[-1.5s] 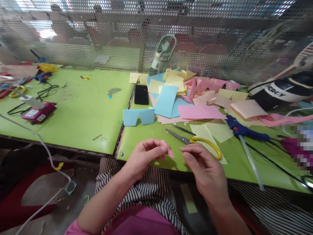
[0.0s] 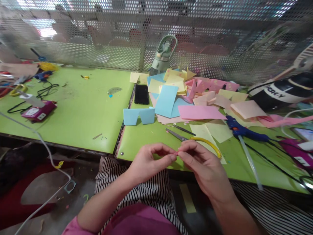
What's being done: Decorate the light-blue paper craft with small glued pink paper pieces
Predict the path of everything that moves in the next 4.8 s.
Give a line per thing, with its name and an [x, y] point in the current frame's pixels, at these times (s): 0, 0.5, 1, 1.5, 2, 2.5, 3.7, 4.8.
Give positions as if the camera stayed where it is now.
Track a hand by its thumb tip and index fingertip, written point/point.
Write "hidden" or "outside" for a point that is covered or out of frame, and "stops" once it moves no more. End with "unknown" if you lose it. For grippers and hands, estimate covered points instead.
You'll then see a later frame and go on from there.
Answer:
small pink paper piece: [177, 154] [175, 151] [174, 153] [175, 152] [174, 155] [173, 154] [178, 165] [179, 160]
left hand: [177, 158]/[177, 154] [178, 151]/[174, 155] [177, 151]/[173, 157] [176, 154]/[174, 158] [174, 150]/[174, 156] [173, 155]/[175, 154] [177, 166]/[176, 149] [176, 162]/[177, 164]
right hand: [179, 151]/[180, 151] [178, 147]/[179, 151] [176, 149]/[177, 152] [180, 149]/[179, 151] [177, 156]/[174, 155] [178, 154]/[174, 152] [176, 163]/[174, 165] [182, 158]/[182, 162]

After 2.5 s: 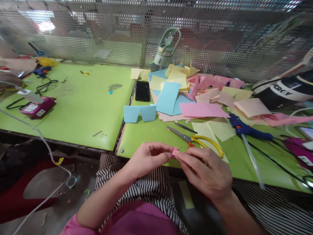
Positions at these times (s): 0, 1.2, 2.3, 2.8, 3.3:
small pink paper piece: [175, 152] [180, 163] [181, 159] [178, 152] [180, 157]
left hand: [175, 153]/[177, 152] [179, 165]/[178, 148] [178, 160]/[179, 162] [180, 152]/[175, 155] [182, 156]/[176, 161]
right hand: [180, 153]/[176, 150] [178, 162]/[176, 163] [184, 156]/[184, 161] [180, 150]/[179, 153] [179, 158]/[175, 155]

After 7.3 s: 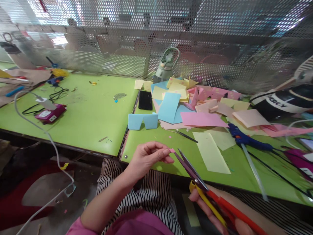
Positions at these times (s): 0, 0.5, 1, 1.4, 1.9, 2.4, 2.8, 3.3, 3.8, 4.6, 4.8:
small pink paper piece: [172, 151] [174, 155] [171, 151] [173, 153] [177, 156] [178, 160] [177, 160] [177, 160] [175, 159] [176, 161] [176, 161]
scissors with red and yellow handles: hidden hidden [205, 177] [184, 151] [180, 150] stops
left hand: [171, 149]/[171, 152] [174, 154]/[171, 157] [170, 149]/[168, 152] [172, 153]/[170, 156] [174, 156]/[175, 157] [176, 166]/[175, 160] [173, 159]/[173, 162] [174, 161]/[175, 162] stops

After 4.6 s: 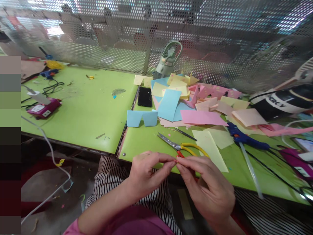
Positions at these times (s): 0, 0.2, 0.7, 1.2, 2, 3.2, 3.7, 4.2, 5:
small pink paper piece: [176, 160] [176, 160] [176, 159] [171, 155] [157, 139] [162, 143] [165, 153] [166, 157] [158, 149]
scissors with red and yellow handles: [180, 148] [180, 148] [180, 148] [180, 148] [198, 164] hidden [190, 185] [217, 182] [186, 187]
left hand: [174, 161]/[175, 161] [174, 161]/[175, 161] [171, 162]/[175, 160] [172, 152]/[167, 156] [157, 139]/[157, 143] [162, 141]/[162, 146] [165, 151]/[162, 153] [165, 156]/[164, 157] [157, 146]/[155, 148]
right hand: [180, 164]/[177, 160] [181, 164]/[177, 162] [179, 156]/[177, 157] [182, 156]/[179, 151] [196, 174]/[186, 168] unknown

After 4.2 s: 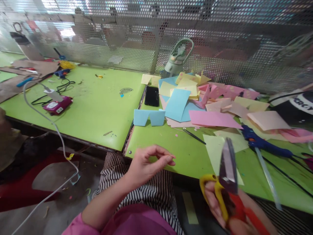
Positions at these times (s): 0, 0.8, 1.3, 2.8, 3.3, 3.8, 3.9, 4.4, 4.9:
small pink paper piece: [174, 158] [165, 149] [166, 150] [167, 152] [168, 153] [175, 160] [181, 168] [185, 175] [188, 178]
scissors with red and yellow handles: [228, 187] [193, 190] [193, 189] [193, 189] [192, 188] [214, 188] [218, 175] [198, 172] [202, 161]
left hand: [172, 157]/[171, 158] [164, 146]/[162, 148] [166, 148]/[163, 150] [167, 149]/[165, 151] [167, 151]/[165, 152] [175, 160]/[171, 162] [178, 167]/[176, 168] [182, 173]/[181, 176] [184, 177]/[185, 181]
right hand: [207, 192]/[200, 189] [187, 189]/[186, 198] [188, 195]/[185, 195] [187, 204]/[192, 204] [187, 209]/[188, 202] [193, 197]/[197, 182] [191, 183]/[197, 173] [187, 176]/[188, 165] [187, 170]/[186, 165]

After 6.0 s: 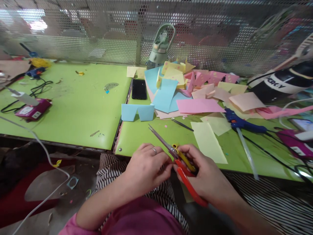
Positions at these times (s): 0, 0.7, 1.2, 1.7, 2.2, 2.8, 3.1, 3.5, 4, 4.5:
small pink paper piece: hidden [174, 156] [171, 160] [171, 160] [163, 146] [162, 143] [162, 144] [162, 145] [163, 143] hidden
scissors with red and yellow handles: [178, 160] [196, 143] [190, 149] [190, 144] [187, 161] [184, 164] [184, 165] [185, 166] [191, 162] [219, 137]
left hand: [170, 163]/[169, 164] [172, 158]/[170, 156] [169, 162]/[168, 164] [168, 163]/[169, 162] [165, 145]/[160, 148] [163, 141]/[159, 144] [164, 143]/[159, 146] [164, 143]/[159, 146] [163, 140]/[160, 144] [171, 133]/[169, 136]
right hand: [174, 168]/[174, 156] [173, 149]/[178, 147] [170, 158]/[179, 151] [170, 153]/[177, 148] [177, 171]/[180, 153] [180, 179]/[181, 160] [181, 182]/[181, 162] [182, 183]/[180, 165] [183, 174]/[188, 165] [215, 144]/[227, 143]

